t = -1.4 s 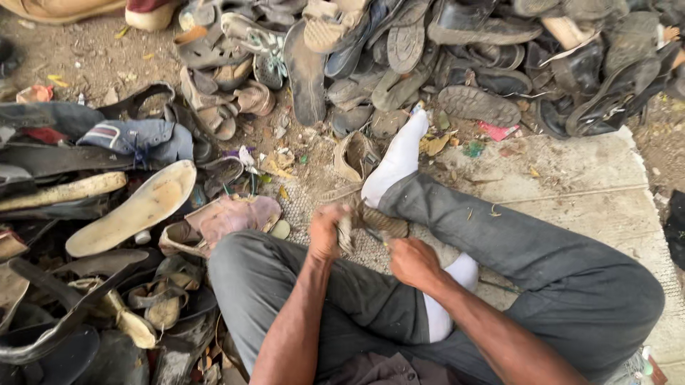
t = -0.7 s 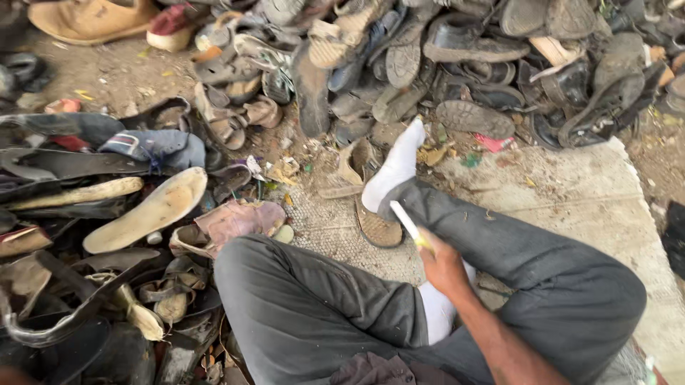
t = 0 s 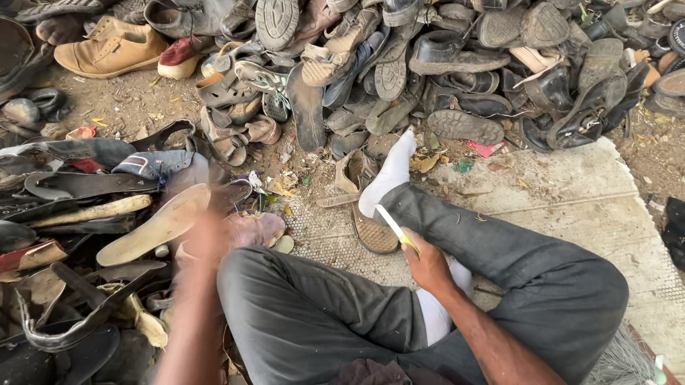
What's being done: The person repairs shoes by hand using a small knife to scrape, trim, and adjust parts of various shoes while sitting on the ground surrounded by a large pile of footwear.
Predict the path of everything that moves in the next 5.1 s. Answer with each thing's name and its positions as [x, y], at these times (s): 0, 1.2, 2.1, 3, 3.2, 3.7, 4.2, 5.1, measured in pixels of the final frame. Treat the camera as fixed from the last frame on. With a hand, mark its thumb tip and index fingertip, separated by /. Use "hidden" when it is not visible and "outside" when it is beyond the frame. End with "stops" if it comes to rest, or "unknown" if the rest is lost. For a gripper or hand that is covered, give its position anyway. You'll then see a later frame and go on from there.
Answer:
small knife with yellow handle: [401, 235] [397, 251] [369, 238] [367, 249] [360, 241] [352, 251] [348, 271] [368, 239]
brown ribbed shoe sole: [375, 230] [369, 216] [370, 214] [368, 220] [367, 219] [370, 214] [365, 222] [359, 227]
beige shoe upper: [351, 176] [357, 207] [355, 202] [355, 209] [353, 207] [338, 200] [324, 203] [327, 182]
left hand: [259, 203]/[260, 183] [361, 212]/[356, 211] [357, 213]/[347, 222] [353, 213]/[340, 225] [351, 212]/[344, 222] [339, 207]/[336, 210] [330, 200]/[328, 197] [341, 189]/[345, 174]
right hand: [405, 246]/[405, 229] [401, 259]/[396, 255] [370, 246]/[371, 246] [367, 250]/[367, 251] [360, 247]/[359, 247] [352, 265]/[352, 262] [348, 277]/[349, 267] [369, 251]/[365, 241]

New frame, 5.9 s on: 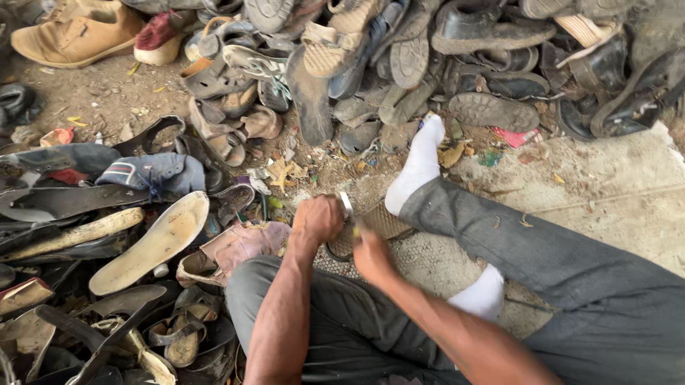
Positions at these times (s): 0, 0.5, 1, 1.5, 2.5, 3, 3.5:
small knife with yellow handle: [353, 222] [357, 254] [349, 244] [373, 239] [457, 230] [446, 229] [393, 239]
brown ribbed shoe sole: [375, 227] [375, 227] [375, 227] [375, 227] [397, 224] outside hidden
beige shoe upper: [334, 209] [328, 214] [314, 212] [186, 207] hidden hidden hidden
left hand: [333, 209]/[329, 216] [334, 208]/[330, 211] [324, 208]/[317, 211] [143, 206]/[155, 207] [383, 235]/[371, 237] outside [273, 196]/[266, 192]
right hand: [360, 241]/[359, 220] [360, 259]/[356, 243] [354, 255]/[351, 233] [380, 260]/[375, 255] [455, 244]/[450, 243] [443, 239]/[438, 236] [391, 247]/[392, 233]

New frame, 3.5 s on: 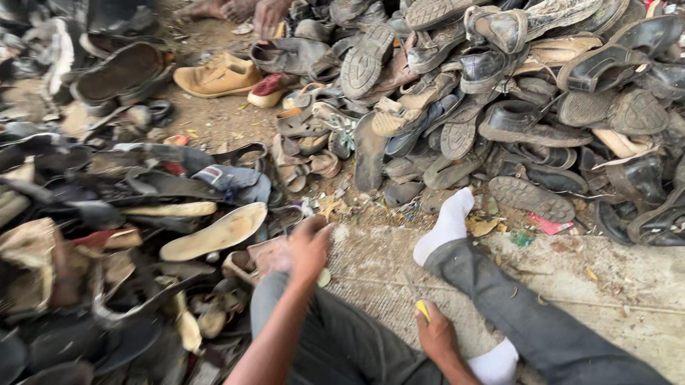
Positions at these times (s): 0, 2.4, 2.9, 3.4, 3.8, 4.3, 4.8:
small knife with yellow handle: [421, 307] hidden [357, 166] [417, 266] [453, 325] stops
gray sneaker with green laces: [336, 125] [336, 125] [355, 153] [393, 273] [398, 276] [393, 283] [378, 280]
left hand: [329, 230]/[324, 226] [345, 229]/[350, 224] [361, 225]/[362, 224] [336, 214]/[335, 211] [379, 272]/[386, 258] [379, 281]/[380, 262] [421, 322]/[433, 301]

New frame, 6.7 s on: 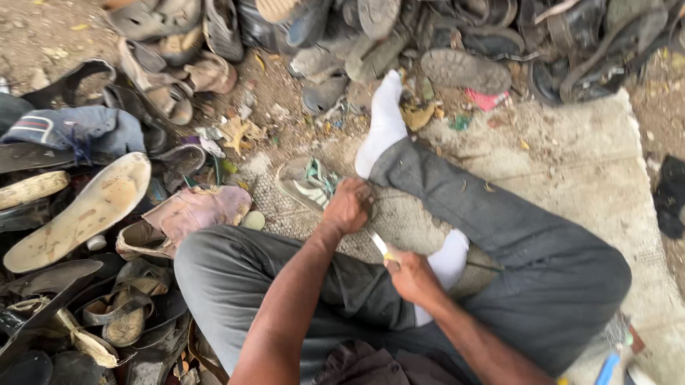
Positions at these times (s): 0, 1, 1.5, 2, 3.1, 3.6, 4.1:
small knife with yellow handle: [384, 250] [371, 233] [366, 225] [372, 191] [367, 235] [364, 259] [379, 250]
gray sneaker with green laces: [318, 187] [316, 199] [315, 206] [331, 205] [337, 185] [335, 194] [333, 177]
left hand: [371, 196]/[370, 195] [344, 167]/[343, 168] [366, 183]/[340, 177] [348, 158]/[338, 169] [317, 155]/[326, 171] [310, 150]/[321, 155] [351, 193]/[344, 201]
right hand: [386, 256]/[383, 238] [373, 240]/[367, 229] [367, 230]/[362, 225] [372, 199]/[371, 190] [364, 245]/[365, 228] [365, 272]/[367, 251] [376, 260]/[377, 247]

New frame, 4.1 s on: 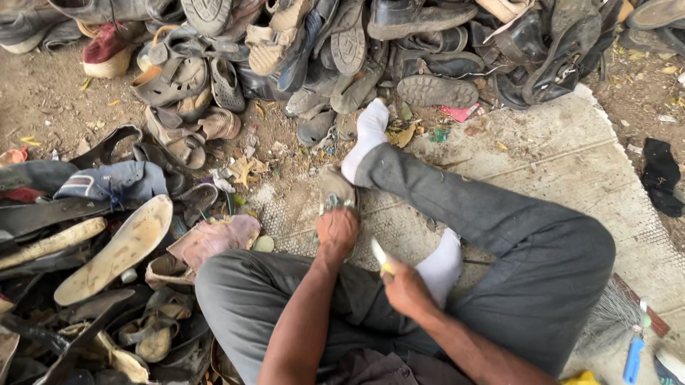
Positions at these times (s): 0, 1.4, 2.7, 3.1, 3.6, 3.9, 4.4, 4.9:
small knife with yellow handle: [383, 262] [372, 254] [329, 173] [380, 78] [388, 234] [367, 234] [370, 242] [391, 276]
tan insole with torn end: hidden hidden [341, 208] [314, 100] [163, 254] stops
left hand: [353, 214]/[348, 222] [330, 200]/[333, 214] [355, 256]/[346, 241] [350, 252]/[349, 241] [356, 243]/[351, 240] [356, 238]/[354, 236] [366, 232]/[365, 231] [372, 247]/[363, 226]
right hand: [381, 271]/[381, 260] [377, 270]/[374, 252] [337, 181]/[340, 172] [342, 99]/[341, 101] [394, 241]/[390, 229] [375, 243]/[376, 242] [376, 261]/[377, 261] [393, 285]/[398, 284]

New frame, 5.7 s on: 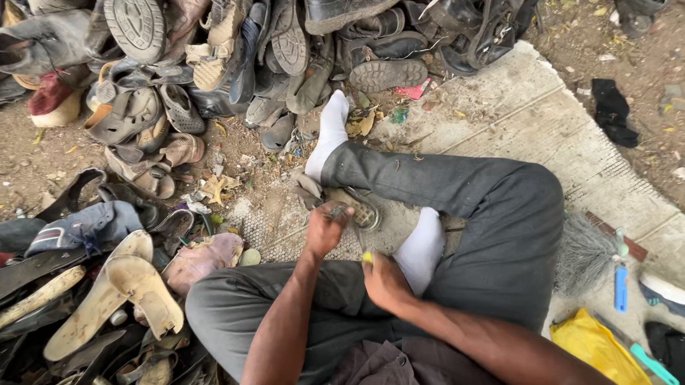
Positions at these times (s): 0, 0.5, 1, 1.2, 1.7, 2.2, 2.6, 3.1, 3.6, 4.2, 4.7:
small knife with yellow handle: [365, 252] [358, 224] [350, 247] [364, 241] [370, 215] [349, 213] [353, 232] [337, 240] [344, 258] [350, 224] [353, 231]
gray sneaker with green laces: [330, 203] [333, 200] [329, 200] [337, 203] [332, 210] [322, 213] [316, 219] [309, 225] [303, 212] [298, 187] [305, 182]
left hand: [351, 210]/[348, 213] [345, 199]/[346, 206] [324, 186]/[322, 184] [348, 207]/[347, 193] [340, 213]/[327, 210] [327, 206]/[328, 200] [319, 214]/[322, 205] [301, 222]/[302, 215] [284, 223]/[259, 225] [325, 204]/[320, 217] [321, 197]/[319, 213]
right hand: [365, 266]/[370, 264] [354, 235]/[356, 238] [349, 253]/[352, 254] [360, 250]/[360, 255] [367, 226]/[368, 227] [348, 214]/[352, 217] [351, 236]/[352, 237] [342, 248]/[343, 247] [344, 261]/[350, 260] [353, 230]/[354, 228] [356, 237]/[358, 237]

